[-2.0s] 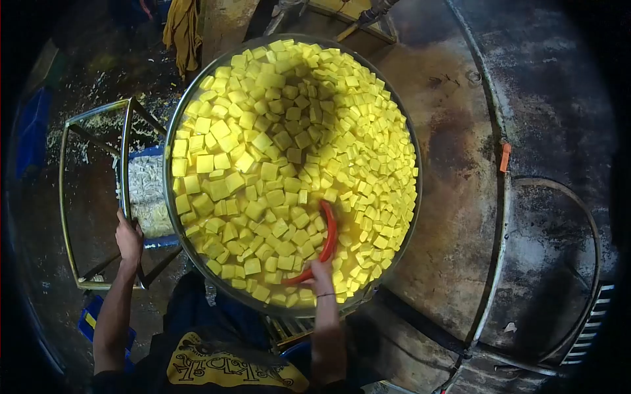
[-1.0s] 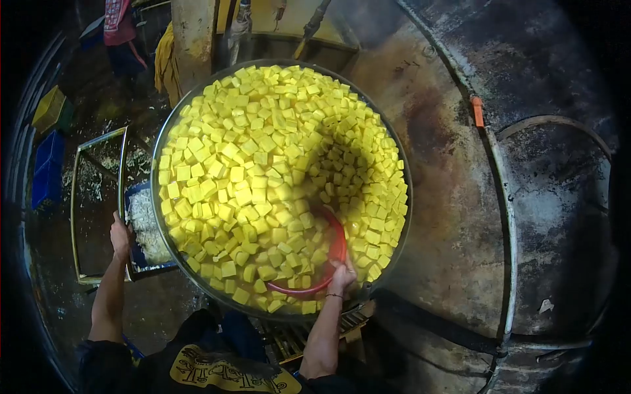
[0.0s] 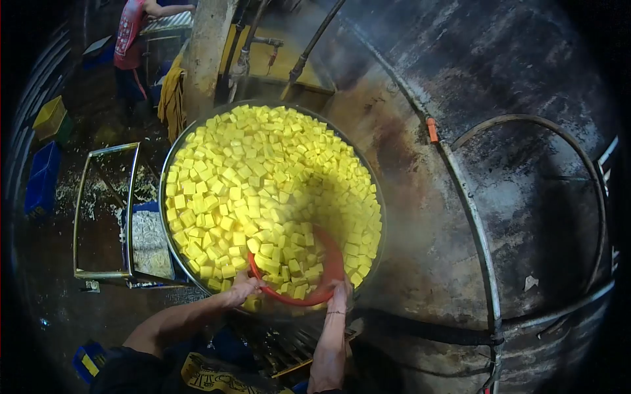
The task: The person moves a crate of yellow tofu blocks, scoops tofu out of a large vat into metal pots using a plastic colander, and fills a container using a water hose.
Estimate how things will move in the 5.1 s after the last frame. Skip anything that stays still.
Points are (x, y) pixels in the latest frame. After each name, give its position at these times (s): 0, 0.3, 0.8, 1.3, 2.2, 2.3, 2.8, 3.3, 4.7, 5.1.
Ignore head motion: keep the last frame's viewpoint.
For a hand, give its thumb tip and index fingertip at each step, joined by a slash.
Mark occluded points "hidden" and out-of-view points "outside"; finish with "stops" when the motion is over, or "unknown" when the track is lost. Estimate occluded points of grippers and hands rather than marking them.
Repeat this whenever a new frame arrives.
red plastic colander: (298, 264) (297, 284) outside hidden hidden hidden hidden hidden outside outside
left hand: (266, 283)/(262, 274) (260, 313)/(257, 285) outside unknown
right hand: (332, 281)/(340, 268) (329, 316)/(344, 299) outside unknown

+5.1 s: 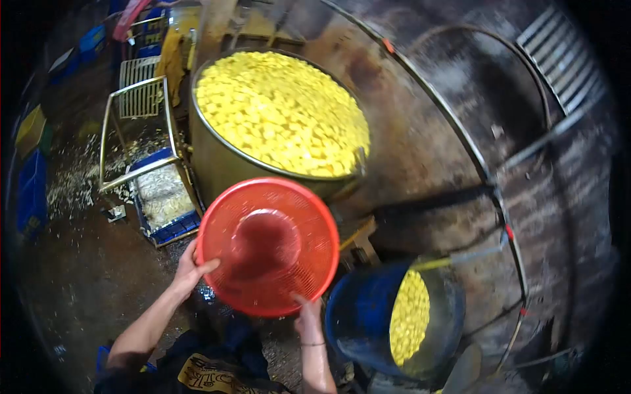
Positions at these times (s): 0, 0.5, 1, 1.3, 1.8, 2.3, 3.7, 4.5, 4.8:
red plastic colander: (268, 246) (327, 97) (313, 117) (303, 119) (304, 129) (313, 129) (305, 124) (319, 138) (310, 137)
left hand: (218, 263)/(208, 237) (186, 122)/(177, 102) (170, 129)/(163, 117) (170, 131)/(163, 120) (169, 137)/(160, 124) (167, 136)/(159, 123) (171, 130)/(161, 122) (185, 112)/(175, 100) (272, 136)/(266, 137)
right hand: (293, 295)/(304, 281) (330, 123)/(344, 96) (301, 142)/(325, 124) (291, 138)/(314, 125) (317, 132)/(325, 123) (326, 126)/(329, 122) (315, 116)/(316, 112) (334, 133)/(339, 133) (333, 136)/(338, 137)

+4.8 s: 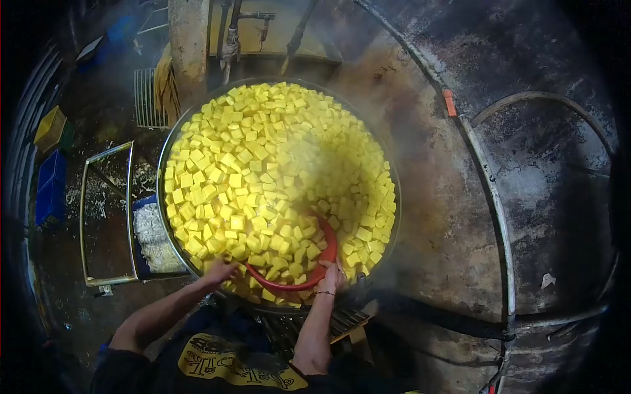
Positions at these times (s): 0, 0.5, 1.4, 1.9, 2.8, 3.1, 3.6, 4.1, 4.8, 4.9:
red plastic colander: (294, 254) (298, 260) outside hidden outside outside hidden outside outside outside
left hand: (235, 264)/(232, 257) (268, 282)/(265, 277) outside unknown
right hand: (323, 260)/(334, 255) (337, 272)/(345, 257) outside unknown

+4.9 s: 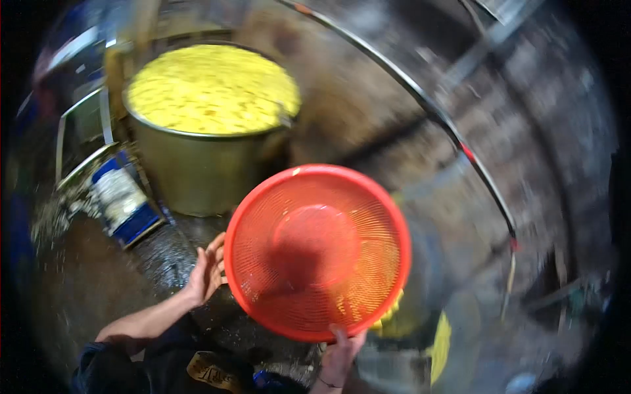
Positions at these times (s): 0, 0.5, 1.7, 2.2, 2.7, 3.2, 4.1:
red plastic colander: (317, 252) (204, 86) (223, 89) (228, 95) (232, 99) (234, 102) (233, 107)
left hand: (202, 247)/(224, 235) (142, 119)/(138, 115) (106, 123)/(100, 117) stops
right hand: (334, 327)/(358, 308) (229, 103)/(241, 86) (215, 103)/(230, 89) (240, 89)/(244, 82) (247, 93)/(249, 89) (258, 95)/(266, 94) (241, 96)/(243, 95)

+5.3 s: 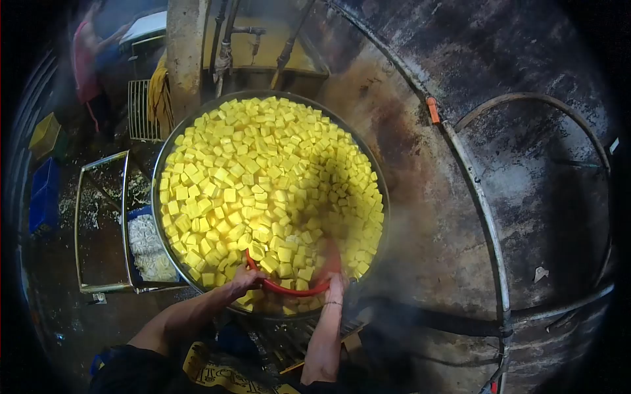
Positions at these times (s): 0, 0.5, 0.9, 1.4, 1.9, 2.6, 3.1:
red plastic colander: (296, 264) (295, 301) outside outside outside outside outside
left hand: (266, 274)/(263, 270) (250, 325)/(250, 295) outside outside outside outside outside
right hand: (330, 273)/(333, 265) (329, 332)/(346, 313) outside outside outside outside outside

